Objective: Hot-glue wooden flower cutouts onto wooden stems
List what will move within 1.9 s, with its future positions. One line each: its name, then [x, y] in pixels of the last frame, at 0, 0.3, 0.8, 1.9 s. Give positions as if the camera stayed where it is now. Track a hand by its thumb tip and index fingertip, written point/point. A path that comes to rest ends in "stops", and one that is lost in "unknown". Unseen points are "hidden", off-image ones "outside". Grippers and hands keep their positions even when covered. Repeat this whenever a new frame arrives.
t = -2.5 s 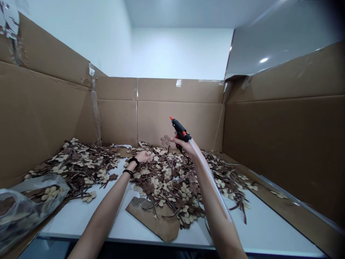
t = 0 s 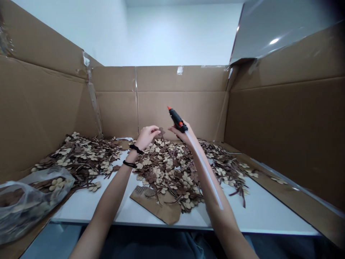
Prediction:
black and orange hot glue gun: [177, 120] [210, 113] [214, 112] [182, 125]
wooden flower cutout with stem: [161, 133] [116, 112] hidden hidden
small wooden flower cutout: [161, 132] [115, 112] hidden hidden
left hand: [161, 132]/[161, 135] [118, 124]/[124, 128] unknown
right hand: [167, 129]/[171, 122] [195, 120]/[200, 119] [199, 119]/[204, 118] [183, 121]/[181, 135]

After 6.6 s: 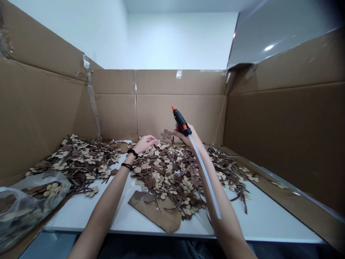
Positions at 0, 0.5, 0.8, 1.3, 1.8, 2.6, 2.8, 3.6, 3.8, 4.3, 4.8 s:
black and orange hot glue gun: [181, 122] [188, 119] [182, 120] [178, 120] [174, 123] [173, 124] [173, 123] [191, 116] [189, 119] [187, 121] [173, 171]
wooden flower cutout with stem: [167, 135] [169, 127] [166, 129] [164, 131] [164, 133] [164, 135] hidden hidden hidden hidden hidden
small wooden flower cutout: [157, 142] [159, 131] [163, 128] [163, 130] [163, 131] [163, 134] hidden hidden hidden hidden hidden
wooden flower cutout with stem: hidden hidden hidden hidden hidden hidden hidden hidden hidden [163, 141] [148, 203]
left hand: [156, 140]/[157, 142] [158, 129]/[156, 130] [162, 127]/[161, 129] [162, 129]/[159, 133] [163, 130]/[157, 131] [164, 137]/[163, 129] [155, 145]/[156, 140] [155, 162]/[152, 161] [157, 164]/[156, 164] [163, 141]/[163, 140] [147, 200]/[151, 193]
right hand: [173, 131]/[177, 129] [176, 125]/[180, 126] [170, 126]/[175, 126] [167, 129]/[173, 128] [165, 133]/[171, 130] [165, 136]/[170, 130] [168, 132]/[173, 130] [181, 120]/[184, 122] [178, 122]/[181, 123] [180, 122]/[181, 130] [175, 173]/[177, 180]

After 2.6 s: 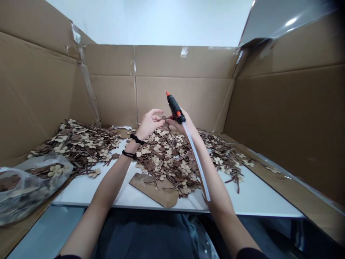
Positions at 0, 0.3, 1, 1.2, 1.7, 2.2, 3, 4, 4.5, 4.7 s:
black and orange hot glue gun: [175, 108] [175, 107] [195, 99] [193, 102] [190, 104] [172, 156] [161, 175] stops
wooden flower cutout with stem: hidden hidden hidden hidden [163, 126] [148, 183] [148, 187] stops
left hand: [164, 122]/[163, 113] [155, 130]/[156, 125] [155, 147]/[152, 147] [156, 149]/[156, 149] [164, 126]/[163, 125] [146, 181]/[150, 175] [141, 196]/[148, 190] stops
right hand: [166, 121]/[171, 115] [169, 117]/[174, 114] [183, 102]/[186, 106] [180, 105]/[183, 107] [183, 104]/[183, 114] [175, 157]/[176, 164] [161, 173]/[169, 182] [159, 172]/[170, 181] stops

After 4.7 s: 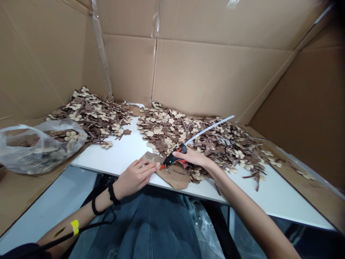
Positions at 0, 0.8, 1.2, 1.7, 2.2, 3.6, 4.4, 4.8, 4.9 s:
black and orange hot glue gun: [174, 158] [174, 156] [175, 156] [177, 141] [176, 145] [172, 155] stops
left hand: [150, 175]/[159, 168] [150, 175]/[159, 168] [150, 174]/[159, 168] [161, 170]/[164, 169] [169, 170]/[166, 167] [160, 171]/[160, 172] [160, 172]/[160, 173] [159, 176]/[162, 171] [159, 175]/[163, 169]
right hand: [172, 154]/[183, 163] [174, 154]/[184, 163] [174, 154]/[185, 161] [177, 148]/[180, 147] [182, 153]/[178, 147] [173, 162]/[174, 161] stops

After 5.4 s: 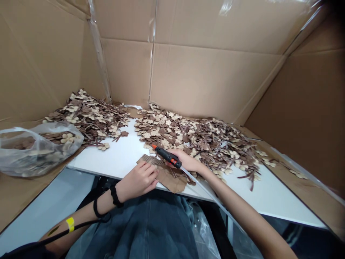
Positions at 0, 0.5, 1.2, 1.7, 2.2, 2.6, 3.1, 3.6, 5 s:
black and orange hot glue gun: [168, 156] [167, 157] [168, 156] [168, 152] [168, 153] [168, 153] [169, 149] [168, 149] [235, 105]
left hand: [157, 180]/[157, 175] [156, 175]/[160, 169] [159, 189]/[160, 156] [159, 186]/[158, 174] [159, 177]/[157, 173] [160, 180]/[155, 177] [159, 179]/[163, 169] [158, 178]/[159, 175] [169, 132]/[170, 131]
right hand: [168, 164]/[168, 163] [169, 164]/[168, 163] [167, 164]/[167, 162] [165, 163]/[168, 159] [165, 162]/[168, 159] [164, 163]/[168, 160] [165, 158]/[166, 155] [166, 157]/[164, 151] [231, 102]/[222, 112]

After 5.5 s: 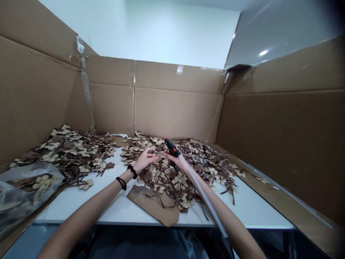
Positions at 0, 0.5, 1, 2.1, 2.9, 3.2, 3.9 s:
black and orange hot glue gun: [172, 147] [167, 153] [167, 153] [181, 148] [182, 147] [196, 140] [190, 142]
wooden flower cutout with stem: [160, 156] [158, 160] [159, 160] [168, 151] [170, 150] [181, 144] [176, 146]
brown cardboard scrap: [155, 206] [155, 206] [155, 206] [155, 206] [155, 206] [155, 206] [145, 207]
left hand: [159, 157]/[156, 149] [158, 161]/[157, 152] [158, 161]/[157, 152] [134, 142]/[134, 145] [137, 144]/[136, 150] [150, 173]/[140, 185] [166, 173]/[168, 171]
right hand: [165, 153]/[165, 153] [160, 159]/[162, 156] [160, 160]/[161, 156] [172, 150]/[175, 150] [173, 149]/[177, 149] [185, 142]/[189, 142] [180, 145]/[183, 144]

